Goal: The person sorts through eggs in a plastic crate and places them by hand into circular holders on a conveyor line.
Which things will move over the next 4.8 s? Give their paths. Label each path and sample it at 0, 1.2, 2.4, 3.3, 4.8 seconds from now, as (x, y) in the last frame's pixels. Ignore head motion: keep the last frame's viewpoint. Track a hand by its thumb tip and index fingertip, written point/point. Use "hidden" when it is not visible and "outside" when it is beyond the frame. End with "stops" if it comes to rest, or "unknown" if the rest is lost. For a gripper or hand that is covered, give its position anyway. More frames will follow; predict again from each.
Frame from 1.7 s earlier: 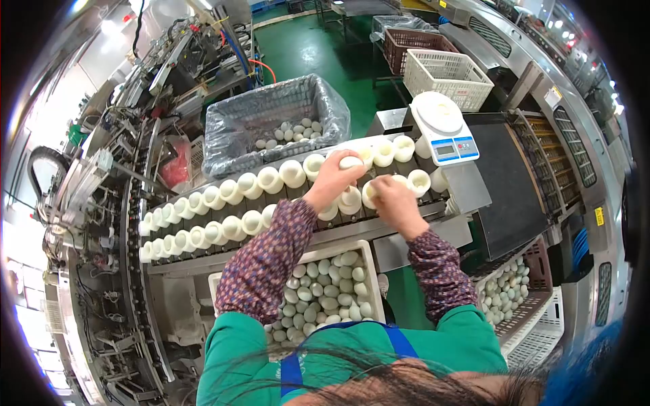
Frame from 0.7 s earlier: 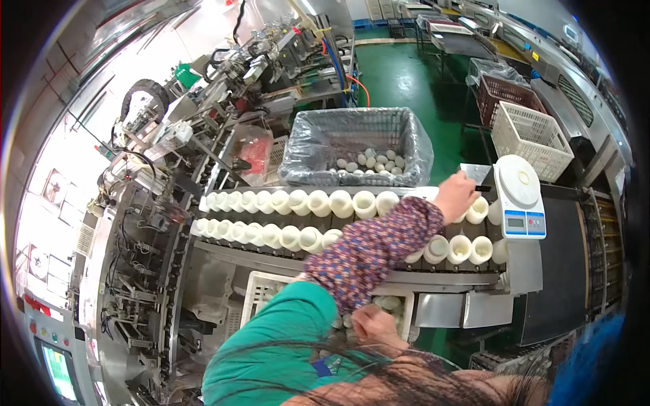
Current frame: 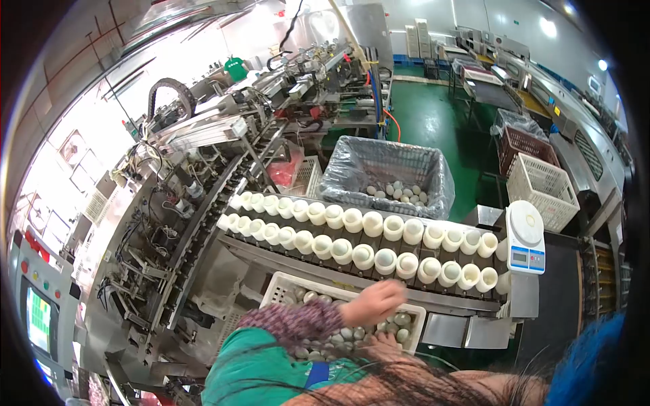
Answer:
handful of pale eggs: hidden hidden (346, 325) (436, 264) hidden
left hand: (395, 307)/(403, 301) (337, 372)/(349, 356) (334, 306)/(354, 314) (434, 280)/(438, 260) (373, 292)/(377, 286)
right hand: (365, 351)/(365, 346) (351, 384)/(345, 373) (350, 383)/(347, 375) (447, 277)/(458, 268) (395, 334)/(395, 325)

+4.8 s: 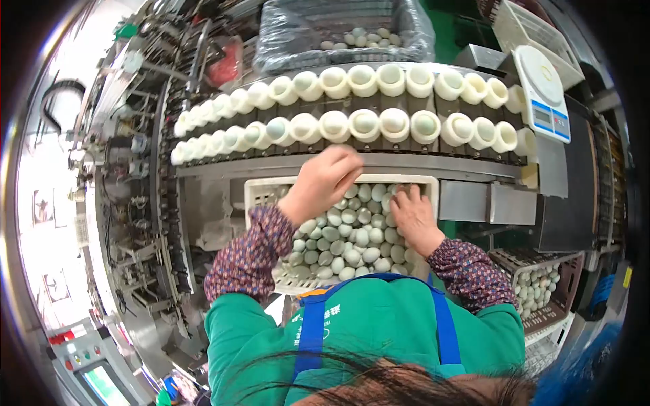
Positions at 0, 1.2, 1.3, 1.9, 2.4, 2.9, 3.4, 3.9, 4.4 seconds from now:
handful of pale eggs: hidden hidden hidden (429, 115) (442, 102) (455, 89) hidden hidden hidden
left hand: (356, 173)/(360, 164) (358, 227)/(357, 217) (359, 225)/(358, 215) (438, 122)/(437, 112) (474, 82)/(469, 75) (456, 99)/(460, 85) (349, 273)/(346, 259) (386, 279)/(379, 248) (399, 270)/(389, 249)
right hand: (401, 213)/(399, 202) (385, 240)/(386, 221) (384, 241)/(385, 222) (490, 147)/(492, 134) (496, 133)/(501, 124) (479, 75)/(480, 76) (417, 216)/(418, 210) (407, 253)/(397, 235) (401, 255)/(397, 240)

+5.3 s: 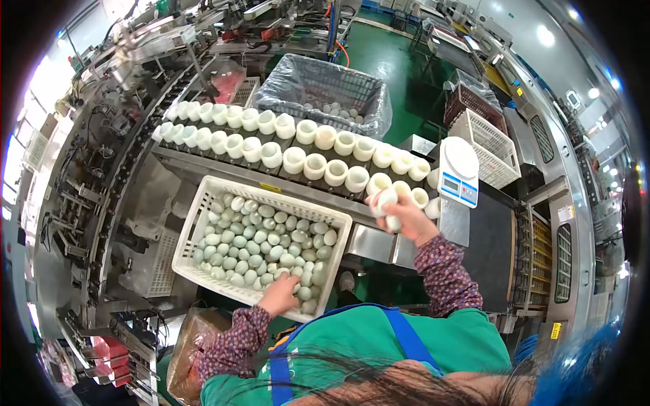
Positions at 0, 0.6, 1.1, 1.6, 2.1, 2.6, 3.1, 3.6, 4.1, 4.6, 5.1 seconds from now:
white and blue digital scale: (459, 172) (459, 172) (459, 172) (459, 172) (460, 173) (483, 195) (498, 280) stops
handful of pale eggs: (387, 208) (404, 138) (401, 158) (442, 188) (475, 218) (487, 244) (479, 297) (490, 262) hidden hidden hidden
pale green egg: hidden (283, 272) (376, 182) hidden hidden hidden hidden hidden hidden hidden hidden
left hand: (296, 302)/(297, 282) (288, 275)/(289, 262) (381, 188)/(378, 177) (372, 182)/(372, 177) (395, 185)/(392, 179) (383, 205)/(388, 194) (341, 250)/(344, 245) (311, 273)/(296, 252) (326, 269)/(318, 257) (314, 270)/(306, 257) (304, 264)/(302, 250)
right hand: (381, 206)/(374, 201) (393, 140)/(397, 136) (402, 162)/(403, 151) (477, 211)/(480, 208) (471, 202)/(467, 204) (491, 230)/(487, 228) (489, 291)/(485, 291) (498, 257)/(495, 255) (384, 154)/(383, 148) (482, 158)/(480, 160) (464, 198)/(466, 201)

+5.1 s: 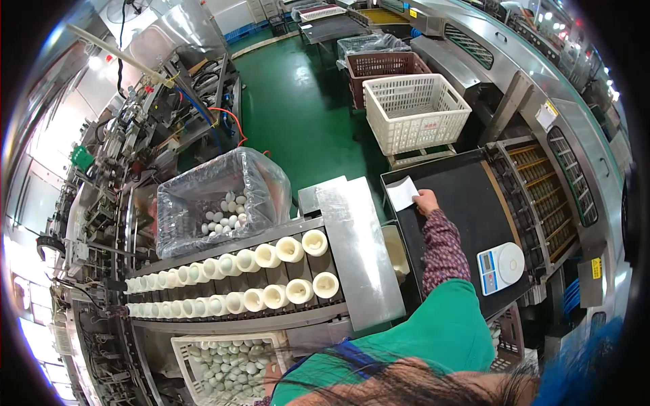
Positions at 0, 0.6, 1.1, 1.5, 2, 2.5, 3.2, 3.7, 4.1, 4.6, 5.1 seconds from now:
white paper slip: (402, 193) (403, 109) hidden hidden hidden hidden hidden hidden hidden hidden hidden
handful of pale eggs: hidden hidden hidden hidden hidden hidden hidden (225, 350) (206, 273) hidden hidden
handful of pale eggs: hidden hidden hidden hidden hidden hidden hidden hidden hidden (239, 366) (224, 307)
left hand: (276, 366)/(270, 354) (279, 342)/(273, 329) (284, 375)/(276, 364) (245, 347)/(235, 341) (242, 293)/(231, 290) (233, 368)/(227, 363) (286, 387)/(277, 375) (289, 375)/(284, 365) (285, 375)/(280, 363) (233, 362)/(239, 353) (235, 311)/(222, 301)
right hand: (412, 198)/(416, 200) (406, 117)/(403, 120) (409, 158)/(406, 158) (362, 202)/(357, 201) (309, 316)/(306, 312) (275, 371)/(270, 369) (286, 370)/(286, 367) (230, 357)/(223, 346) (205, 273)/(203, 265) (206, 263)/(200, 261) (220, 266)/(214, 258)

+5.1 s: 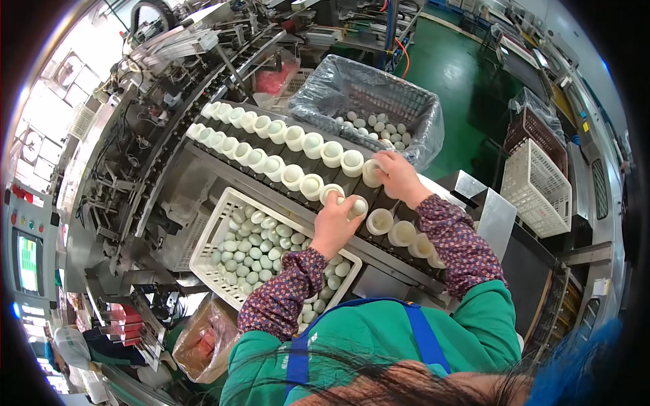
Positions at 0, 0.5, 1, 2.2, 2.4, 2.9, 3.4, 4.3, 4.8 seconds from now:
handful of pale eggs: hidden hidden hidden hidden hidden (298, 269) (274, 276) (338, 193) hidden
handful of pale eggs: hidden hidden hidden hidden hidden hidden (306, 274) (366, 152) (386, 166)
left hand: (362, 217)/(356, 199) (373, 215)/(374, 203) (387, 171)/(384, 159) (286, 276)/(267, 253) (294, 281)/(277, 259) (302, 280)/(296, 261) (269, 265)/(280, 265) (350, 205)/(342, 186) (333, 206)/(331, 192)
right hand: (378, 170)/(377, 158) (420, 201)/(418, 191) (416, 209)/(414, 203) (316, 275)/(307, 257) (310, 277)/(307, 261) (320, 280)/(310, 264) (306, 283)/(305, 276) (358, 161)/(359, 157) (381, 170)/(382, 161)

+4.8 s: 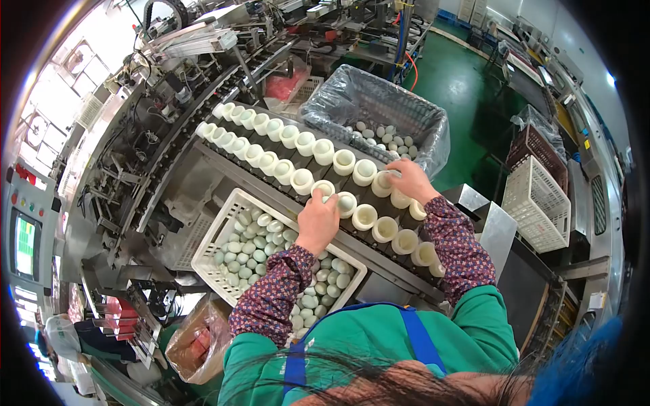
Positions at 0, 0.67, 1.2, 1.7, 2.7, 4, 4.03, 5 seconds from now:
handful of pale eggs: hidden hidden hidden hidden (307, 249) (390, 180) (388, 180) (380, 215)
handful of pale eggs: hidden hidden hidden hidden hidden (320, 249) (320, 248) (333, 196)
left hand: (338, 211)/(336, 197) (368, 205)/(365, 203) (309, 264)/(309, 253) (245, 259)/(234, 242) (266, 258)/(257, 248) (328, 250)/(326, 230) (328, 250)/(326, 231) (336, 201)/(332, 187)
right hand: (387, 178)/(388, 169) (390, 171)/(387, 162) (300, 233)/(296, 227) (282, 242)/(272, 233) (313, 258)/(308, 241) (388, 184)/(390, 177) (386, 185)/(387, 176) (385, 202)/(376, 204)

